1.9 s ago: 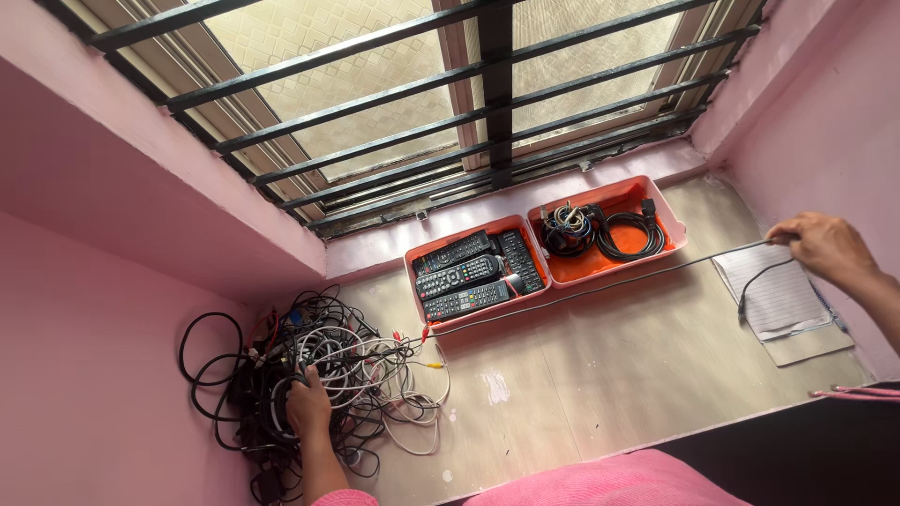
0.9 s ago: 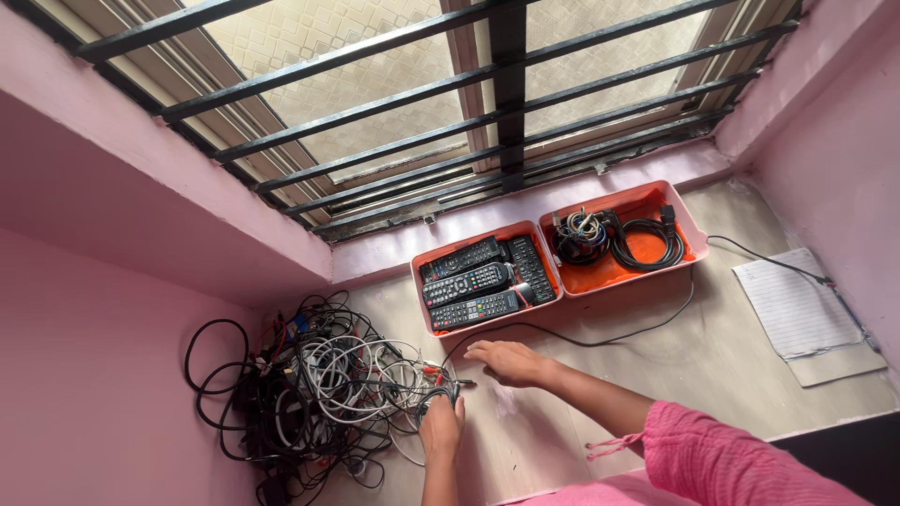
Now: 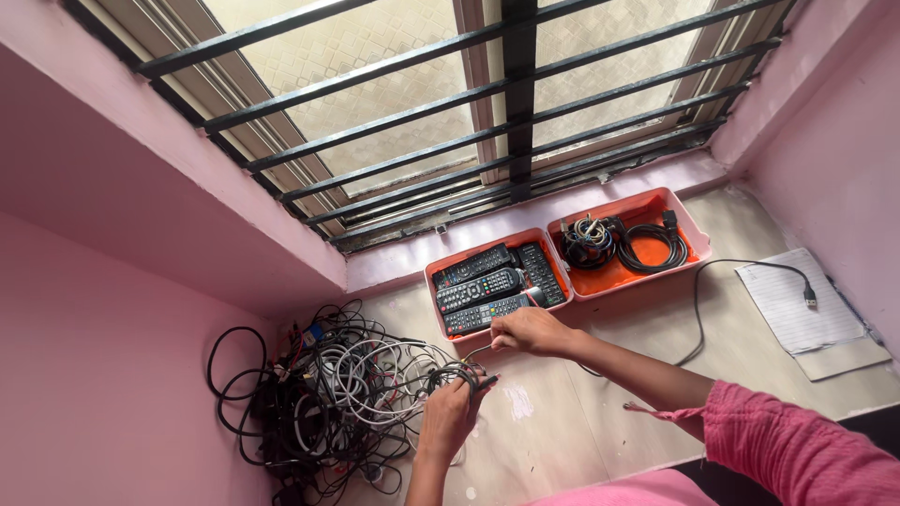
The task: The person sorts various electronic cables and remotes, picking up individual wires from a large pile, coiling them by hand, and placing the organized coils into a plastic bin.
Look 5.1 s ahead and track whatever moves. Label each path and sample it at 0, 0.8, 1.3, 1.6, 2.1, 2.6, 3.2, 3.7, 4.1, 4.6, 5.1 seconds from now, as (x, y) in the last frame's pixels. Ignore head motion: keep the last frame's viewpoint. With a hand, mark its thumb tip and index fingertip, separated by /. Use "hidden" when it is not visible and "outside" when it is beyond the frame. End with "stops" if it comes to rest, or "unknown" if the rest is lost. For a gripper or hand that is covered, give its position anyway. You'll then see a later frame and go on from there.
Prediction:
black USB cable: (593, 372) (618, 349) (634, 358) (536, 297) (565, 297) (489, 268) (565, 281) (558, 285) (535, 274) (489, 278) (552, 294)
left hand: (485, 395)/(483, 386) (451, 351)/(472, 359) (516, 306)/(547, 338) (460, 274)/(487, 284) (545, 283)/(567, 314) (485, 253)/(499, 255) (515, 268)/(536, 305) (550, 277)/(564, 306) (483, 270)/(511, 285) (440, 264)/(464, 266) (526, 262)/(556, 275)
right hand: (496, 343)/(502, 341) (524, 301)/(523, 300) (550, 293)/(547, 296) (561, 324)/(547, 302) (581, 288)/(577, 275) (569, 328)/(559, 315) (571, 263)/(558, 260) (580, 300)/(579, 288) (575, 290)/(558, 281) (577, 355)/(557, 336) (572, 309)/(576, 292)

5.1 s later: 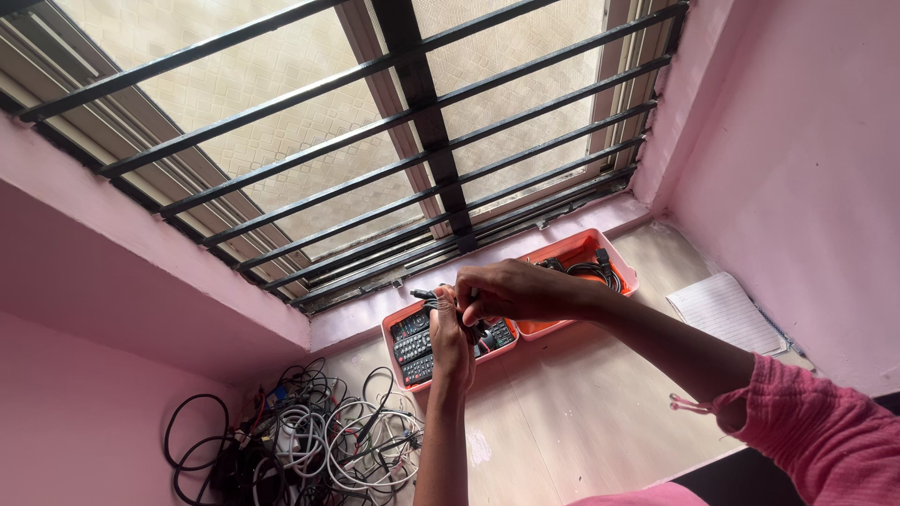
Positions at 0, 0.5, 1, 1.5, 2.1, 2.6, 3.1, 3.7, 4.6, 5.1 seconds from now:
black USB cable: (457, 312) (476, 324) (463, 324) (462, 322) (415, 387) (360, 439) (354, 459) (348, 494) (323, 479) (315, 479)
black AV cable with red, yellow and white plugs: (443, 426) (443, 426) (443, 426) (443, 426) (443, 426) (443, 426) (443, 426) (443, 426) (443, 426) (423, 406)
left hand: (437, 288)/(467, 297) (438, 308)/(464, 314) (429, 307)/(452, 311) (434, 300)/(451, 320) (385, 366)/(402, 380) (332, 433)/(350, 444) (330, 443)/(347, 451) (323, 480)/(342, 484) (295, 466)/(311, 471) (286, 472)/(304, 475)
right hand: (466, 321)/(470, 307) (467, 292)/(445, 276) (480, 317)/(450, 295) (470, 321)/(449, 303) (418, 339)/(407, 335) (336, 418)/(300, 410) (337, 415)/(320, 416) (299, 418)/(300, 406) (358, 379)/(357, 377) (424, 406)/(421, 402)

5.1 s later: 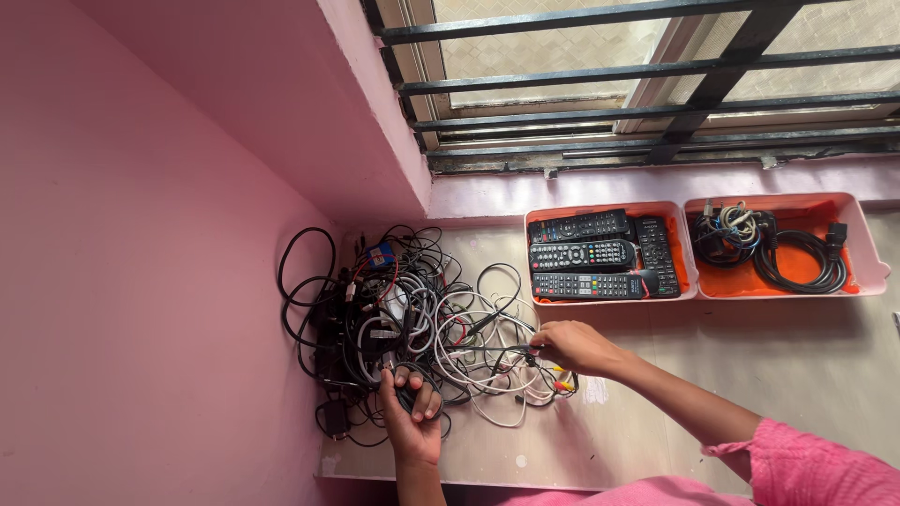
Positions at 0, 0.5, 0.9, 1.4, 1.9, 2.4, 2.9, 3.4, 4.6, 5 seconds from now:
black USB cable: (411, 391) (396, 400) (400, 398) (413, 408) (436, 408) (435, 385) (491, 361) (394, 367) (396, 211) (240, 229)
white USB cable: (475, 349) (475, 349) (475, 349) (475, 349) (501, 384) (544, 398) (688, 395) (789, 359) (600, 306) (462, 312)
black AV cable with red, yellow and white plugs: (541, 360) (656, 362) (716, 422) stops
left hand: (382, 371)/(400, 383) (366, 381)/(383, 393) (368, 380)/(384, 392) (395, 380)/(409, 396) (426, 382)/(439, 400) (441, 364)/(461, 364) (485, 336)/(496, 350) (390, 335)/(403, 356) (252, 252)/(339, 303) (139, 276)/(177, 321)
right hand: (537, 357)/(532, 349) (756, 366)/(740, 360) (809, 352)/(804, 327) (560, 413)/(553, 405) (517, 410)/(505, 396) (556, 341)/(541, 344) (833, 260)/(797, 259) outside (688, 369)/(687, 360) (665, 357)/(671, 352)

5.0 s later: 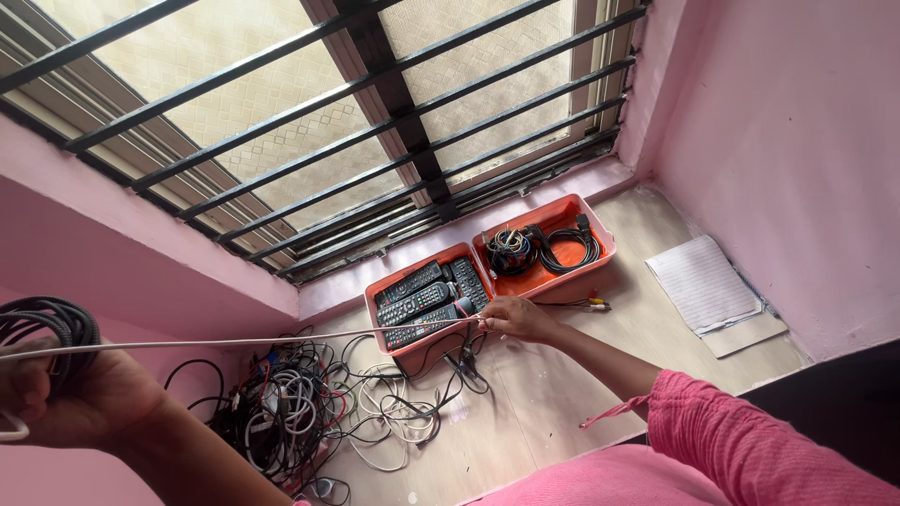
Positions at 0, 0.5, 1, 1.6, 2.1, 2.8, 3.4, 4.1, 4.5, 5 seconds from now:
black USB cable: (49, 335) (389, 315) (428, 350) (402, 362) (364, 404) (433, 301) (469, 296) (351, 274) (461, 289) (340, 282)
white USB cable: (253, 342) (474, 285) (495, 286) (494, 310) (525, 313) (593, 297) (483, 235) (439, 304) (447, 257) (435, 308)
left hand: outside/(14, 402) (423, 317)/(426, 318) (462, 345)/(454, 348) (437, 361)/(423, 373) (400, 403)/(388, 384) (444, 302)/(458, 321) (427, 282)/(448, 313) (370, 261)/(381, 267) (407, 276)/(434, 298) (374, 258)/(385, 266)
right hand: (482, 327)/(487, 321) (489, 314)/(489, 311) (515, 317)/(517, 319) (558, 301)/(551, 298) (662, 257)/(647, 257) (477, 312)/(460, 275) (489, 226)/(484, 224) (467, 314)/(467, 303) (459, 250)/(450, 246) (488, 306)/(482, 300)

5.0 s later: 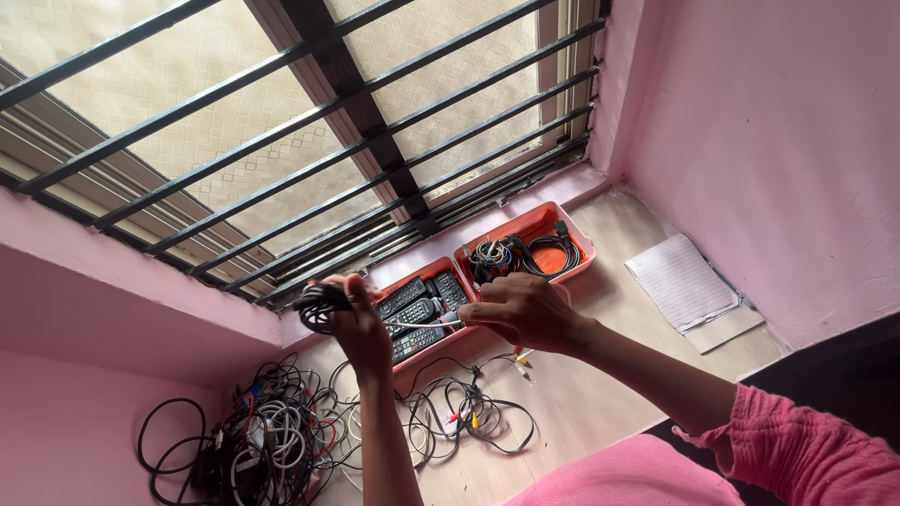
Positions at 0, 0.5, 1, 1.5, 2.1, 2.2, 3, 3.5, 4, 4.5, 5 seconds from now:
black USB cable: (323, 306) (442, 297) (361, 321) (445, 311) (422, 322) (432, 319) (504, 330) (509, 326) (367, 380) (279, 432) (277, 430)
white USB cable: (422, 325) (437, 271) (438, 321) (445, 294) (433, 324) (434, 315) (507, 332) (512, 328) (373, 377) (286, 431) (283, 428)
left hand: (356, 280)/(368, 286) (384, 287)/(420, 302) (385, 291)/(403, 297) (403, 304)/(429, 308) (390, 320)/(422, 305) (405, 318)/(463, 306) (501, 316)/(519, 329) (473, 306)/(508, 310) (322, 384)/(360, 378) (234, 438)/(273, 432) (232, 438)/(272, 431)
right hand: (474, 318)/(468, 313) (466, 272)/(453, 257) (470, 331)/(463, 322) (467, 286)/(449, 275) (466, 358)/(459, 349) (460, 344)/(455, 332) (494, 296)/(475, 307) (486, 294)/(478, 302) (405, 364)/(401, 365) (384, 390)/(386, 389) (386, 385)/(391, 384)

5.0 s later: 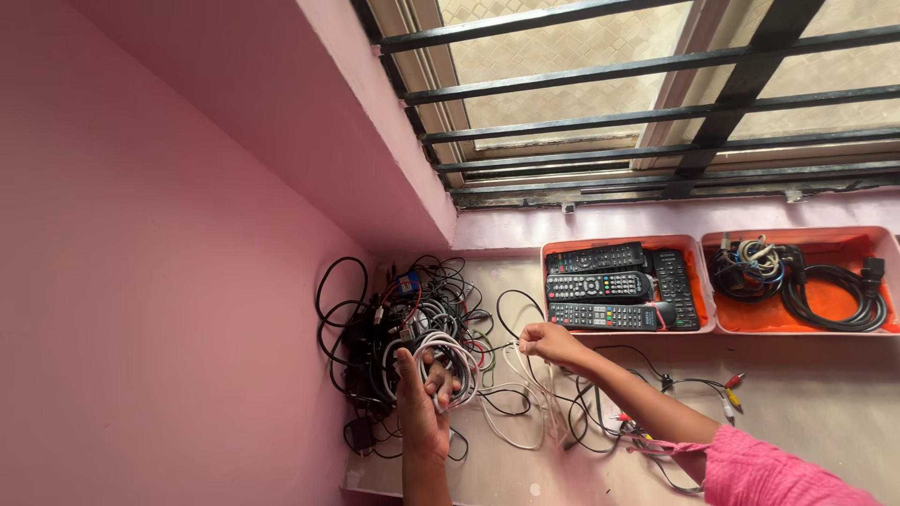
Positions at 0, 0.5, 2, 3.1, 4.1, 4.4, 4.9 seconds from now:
black USB cable: (439, 365) (509, 355) (723, 380) (746, 378) (754, 383) stops
white USB cable: (446, 367) (516, 358) (725, 387) (767, 376) (774, 382) (779, 379) (788, 377)
left hand: (396, 352)/(432, 362) (467, 333)/(497, 347) (673, 341)/(693, 372) (707, 377)/(743, 386) (724, 375)/(761, 380) (739, 383)/(770, 368) (779, 383)/(758, 366)
right hand: (522, 349)/(527, 351) (587, 325)/(589, 324) (800, 379)/(810, 375) (781, 453)/(789, 419) (804, 455)/(801, 439) (785, 461)/(792, 429) (791, 435)/(792, 385)

